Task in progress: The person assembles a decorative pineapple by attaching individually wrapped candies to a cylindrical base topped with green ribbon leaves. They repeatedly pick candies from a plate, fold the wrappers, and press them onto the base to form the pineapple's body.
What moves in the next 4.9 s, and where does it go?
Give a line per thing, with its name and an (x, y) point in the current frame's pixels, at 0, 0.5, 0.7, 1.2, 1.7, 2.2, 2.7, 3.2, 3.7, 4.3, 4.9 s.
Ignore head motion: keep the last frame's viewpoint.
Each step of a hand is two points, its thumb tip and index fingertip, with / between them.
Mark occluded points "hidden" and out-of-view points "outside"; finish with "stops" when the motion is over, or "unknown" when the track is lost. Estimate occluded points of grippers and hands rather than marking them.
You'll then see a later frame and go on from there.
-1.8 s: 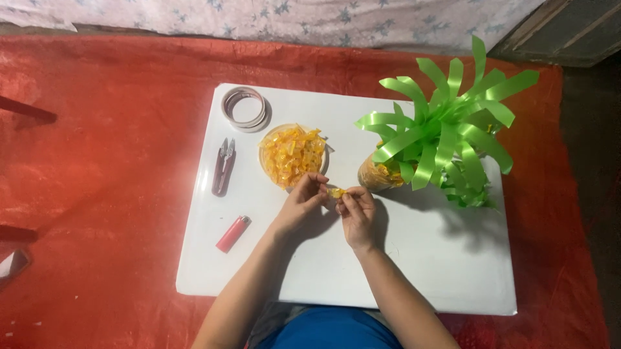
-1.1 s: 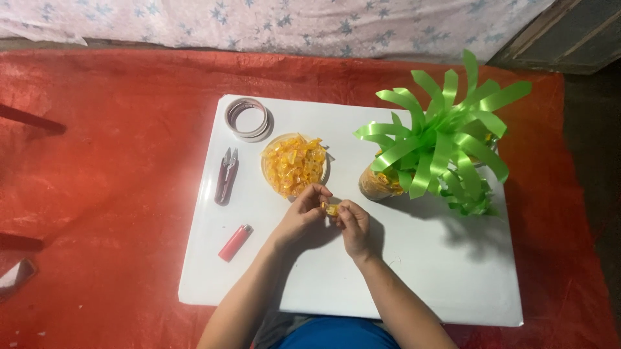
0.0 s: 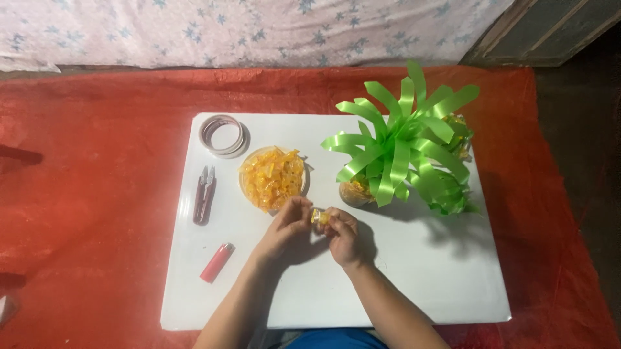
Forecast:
yellow wrapped candy: (321, 218) (325, 221) (311, 218) (318, 218) (319, 219) (324, 191) (343, 182) stops
candy pineapple decoration with green ribbon leaves: (367, 180) (367, 180) (367, 180) (368, 179) (357, 162) (364, 165) (360, 164) (360, 165) (358, 167) (355, 167) (352, 169)
left hand: (324, 232)/(328, 208) (319, 224)/(324, 224) (312, 221)/(314, 215) (318, 224)/(321, 212) (320, 223)/(321, 213) (325, 198)/(324, 189) (341, 188)/(335, 180) (343, 191)/(336, 180) (341, 190)/(334, 182) (339, 188)/(333, 180) (341, 191)/(338, 190)
right hand: (327, 215)/(330, 231) (326, 229)/(328, 238) (335, 261)/(328, 253) (353, 206)/(360, 188) (339, 188)/(369, 150) (347, 194)/(364, 159) (351, 197)/(362, 161) (357, 188)/(361, 163) (355, 188)/(360, 163) (355, 191)/(356, 168) (350, 191)/(351, 166)

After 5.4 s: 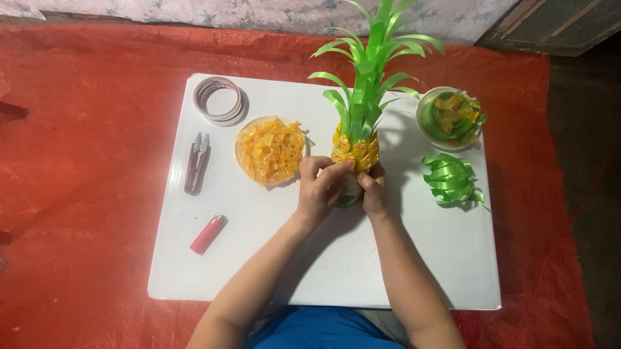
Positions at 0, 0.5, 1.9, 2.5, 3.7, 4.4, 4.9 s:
left hand: (344, 174)/(346, 166) (343, 169)/(352, 159) (329, 162)/(321, 135) (344, 173)/(319, 142) (356, 183)/(359, 172) (337, 177)/(345, 168) (351, 184)/(353, 171)
right hand: (356, 173)/(354, 148) (357, 172)/(353, 147) (355, 173)/(354, 148) (357, 177)/(351, 155) (363, 165)/(357, 151) (365, 162)/(356, 151) (352, 167)/(359, 149)

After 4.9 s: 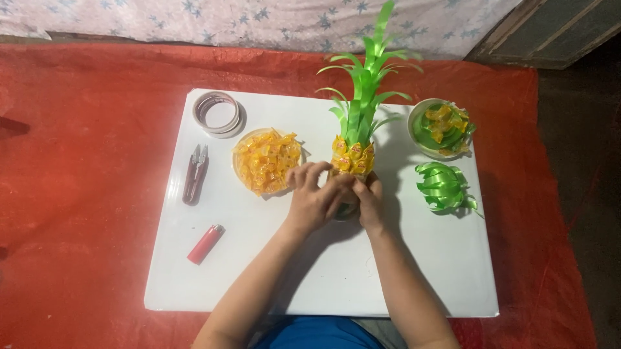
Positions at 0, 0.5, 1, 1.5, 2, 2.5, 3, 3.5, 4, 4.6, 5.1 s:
candy pineapple decoration with green ribbon leaves: (352, 156) (349, 155) (343, 154) (344, 152) (349, 151) (349, 152) (345, 152) (342, 153) (349, 150) (351, 153) (363, 148)
left hand: (345, 191)/(347, 179) (332, 178)/(334, 175) (323, 172)/(318, 172) (325, 175)/(329, 176) (333, 173)/(329, 172) (334, 174)/(328, 175) (330, 174)/(324, 179) (327, 173)/(322, 178) (327, 173)/(317, 175) (335, 171)/(321, 178) (325, 173)/(310, 175)
right hand: (346, 175)/(353, 158) (336, 181)/(355, 158) (334, 186)/(352, 164) (332, 181)/(358, 159) (334, 184)/(363, 162) (334, 184)/(364, 163) (332, 185)/(361, 163) (329, 185)/(359, 161) (341, 182)/(364, 157) (353, 183)/(366, 154) (375, 177)/(370, 153)

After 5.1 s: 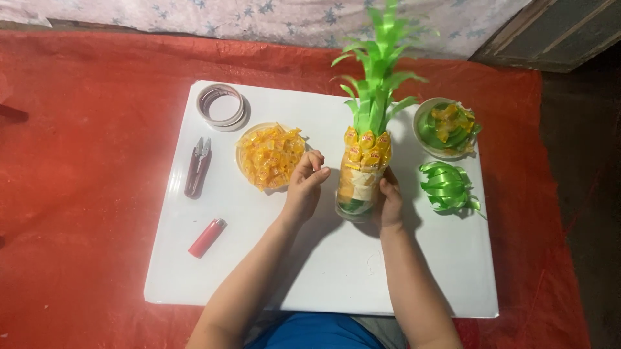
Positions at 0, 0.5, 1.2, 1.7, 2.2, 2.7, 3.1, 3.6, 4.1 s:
candy pineapple decoration with green ribbon leaves: (368, 145) (348, 156) (345, 154) (367, 148) (378, 149) (379, 164) (368, 160) (363, 160) (360, 159)
left hand: (329, 170)/(314, 171) (336, 174)/(319, 168) (337, 178)/(314, 164) (343, 177)/(328, 154) (356, 203)/(347, 167) (354, 205)/(345, 165) (348, 196)/(337, 160) (347, 193)/(331, 158) (340, 191)/(322, 147)
right hand: (379, 175)/(375, 151) (369, 179)/(360, 158) (356, 181)/(356, 155) (381, 178)/(367, 156) (381, 182)/(381, 151) (378, 189)/(386, 151) (371, 180)/(370, 161) (378, 175)/(372, 166) (369, 178)/(370, 158)

